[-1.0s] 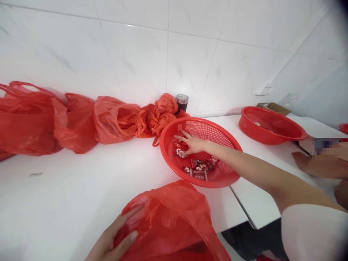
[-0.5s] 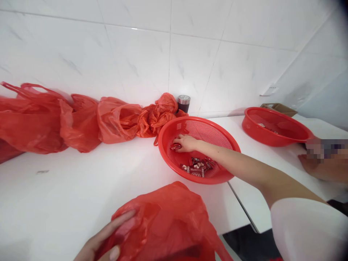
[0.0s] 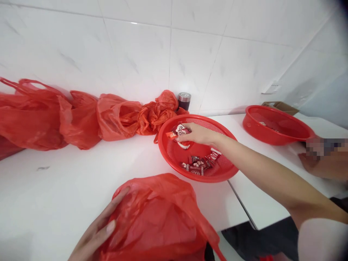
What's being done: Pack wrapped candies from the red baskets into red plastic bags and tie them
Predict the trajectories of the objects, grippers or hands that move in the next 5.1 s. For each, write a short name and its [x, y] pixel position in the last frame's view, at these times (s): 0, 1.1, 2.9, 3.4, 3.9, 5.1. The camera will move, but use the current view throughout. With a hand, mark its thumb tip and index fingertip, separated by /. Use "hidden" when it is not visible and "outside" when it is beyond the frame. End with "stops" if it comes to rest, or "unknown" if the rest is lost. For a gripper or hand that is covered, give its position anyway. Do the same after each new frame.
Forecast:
red plastic bag: hidden [155, 226] [105, 226] [69, 213] [98, 213] [80, 220]
handful of wrapped candies: [180, 134] [153, 229] hidden hidden hidden hidden
right hand: [176, 142]/[174, 138] [184, 168]/[183, 164] [187, 162]/[171, 175] [134, 108]/[125, 105] [101, 153]/[96, 147] [111, 171]/[104, 173]

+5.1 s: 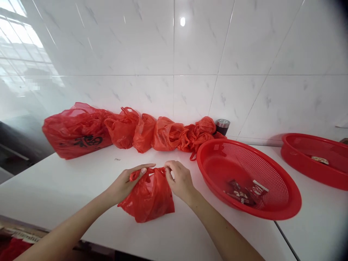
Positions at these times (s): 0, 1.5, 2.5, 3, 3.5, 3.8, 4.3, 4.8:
red plastic bag: [149, 196] [154, 192] [146, 196] [98, 193] [58, 191] stops
red plastic bag: hidden hidden hidden hidden hidden [197, 138] [187, 118] [179, 196]
left hand: [149, 170]/[156, 166] [142, 172]/[140, 178] [145, 181]/[144, 182] unknown
right hand: [168, 170]/[164, 170] [163, 186]/[165, 183] [172, 176]/[173, 179] [188, 167]/[190, 165] [187, 153]/[190, 145] [186, 154]/[183, 151] [190, 114]/[192, 104] [207, 188]/[205, 175]

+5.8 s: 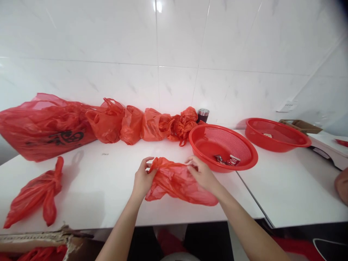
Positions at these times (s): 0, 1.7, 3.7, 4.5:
red plastic bag: [177, 183] [180, 187] [190, 201] [182, 187]
handful of wrapped candies: [229, 159] [229, 159] [212, 165] [181, 182]
right hand: [187, 169]/[184, 167] [225, 189]/[218, 198] [213, 172]/[210, 166] [185, 186]/[176, 178]

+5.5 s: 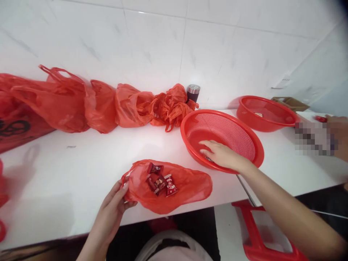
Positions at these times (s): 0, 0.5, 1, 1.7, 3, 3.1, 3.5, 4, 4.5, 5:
red plastic bag: [166, 187] [159, 189] [142, 202] hidden hidden hidden [148, 231] [147, 183] [153, 180] [159, 169]
handful of wrapped candies: [161, 181] [161, 181] [150, 188] hidden hidden hidden hidden hidden hidden hidden
handful of wrapped candies: [208, 157] [190, 154] [149, 192] hidden hidden hidden hidden hidden hidden hidden
left hand: [130, 184]/[133, 178] [126, 182]/[129, 178] [81, 177]/[83, 181] [33, 152]/[38, 152] [139, 139]/[146, 155] [147, 158]/[152, 162] [141, 149]/[151, 144] [119, 164]/[124, 176] [140, 155]/[143, 161] [146, 153]/[147, 157]
right hand: [201, 151]/[198, 145] [186, 155]/[182, 149] [208, 176]/[204, 180] [171, 177]/[165, 161] [151, 181]/[148, 181] [153, 189]/[146, 192] [151, 148]/[144, 145] [183, 153]/[182, 158] [164, 152]/[162, 156] [174, 151]/[173, 152]

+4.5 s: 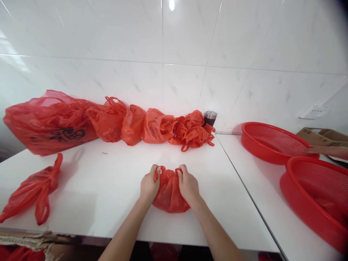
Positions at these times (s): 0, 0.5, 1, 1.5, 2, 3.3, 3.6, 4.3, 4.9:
red plastic bag: [170, 192] [174, 185] [170, 178] [172, 181] [23, 161] hidden [99, 173] stops
red plastic bag: hidden hidden hidden hidden hidden [198, 135] [204, 130] [200, 163] [180, 180]
crumpled red plastic bag: hidden hidden hidden hidden hidden [192, 136] [200, 136] [192, 147] [192, 147]
left hand: [159, 168]/[160, 174] [163, 167]/[163, 171] [150, 164]/[152, 170] [173, 169]/[171, 166] [16, 145]/[8, 147] unknown
right hand: [180, 170]/[178, 173] [188, 170]/[188, 171] [196, 167]/[195, 170] [199, 166]/[198, 163] [194, 167]/[194, 168] [197, 144]/[197, 141] [212, 118]/[211, 114] [237, 136]/[239, 135] [189, 170]/[185, 170]

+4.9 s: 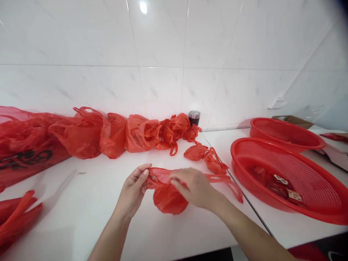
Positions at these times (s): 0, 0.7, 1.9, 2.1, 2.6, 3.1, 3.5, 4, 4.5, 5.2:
red plastic bag: [170, 192] [167, 220] [189, 210] [195, 221] [172, 224] [165, 218] [167, 217] [168, 213] [162, 219] [164, 222]
red plastic basket: [288, 180] [283, 178] [226, 165] [226, 165] [226, 165] [226, 165] [226, 165] [226, 165] [226, 171] [246, 156]
handful of wrapped candies: [270, 180] [270, 180] [211, 169] [211, 150] [165, 212] [171, 206] [171, 206] [171, 206] [171, 206] [167, 211]
handful of wrapped candies: [294, 196] [294, 196] [294, 196] [294, 196] [294, 196] [211, 176] [203, 174] [194, 165] [165, 222] [165, 225]
left hand: [148, 171]/[150, 166] [122, 188]/[126, 178] [143, 190]/[150, 174] [147, 198]/[151, 183] [137, 202]/[141, 183] [126, 215]/[131, 193] [129, 215]/[133, 195] [131, 212]/[133, 191] [129, 209]/[129, 190] [133, 225]/[129, 216]
right hand: [178, 179]/[173, 181] [246, 185]/[242, 175] [213, 172]/[206, 166] [207, 155]/[205, 146] [183, 220]/[169, 206] [208, 179]/[200, 159] [210, 185]/[198, 171] [188, 167]/[188, 164] [216, 214]/[201, 193] [204, 207]/[201, 187]

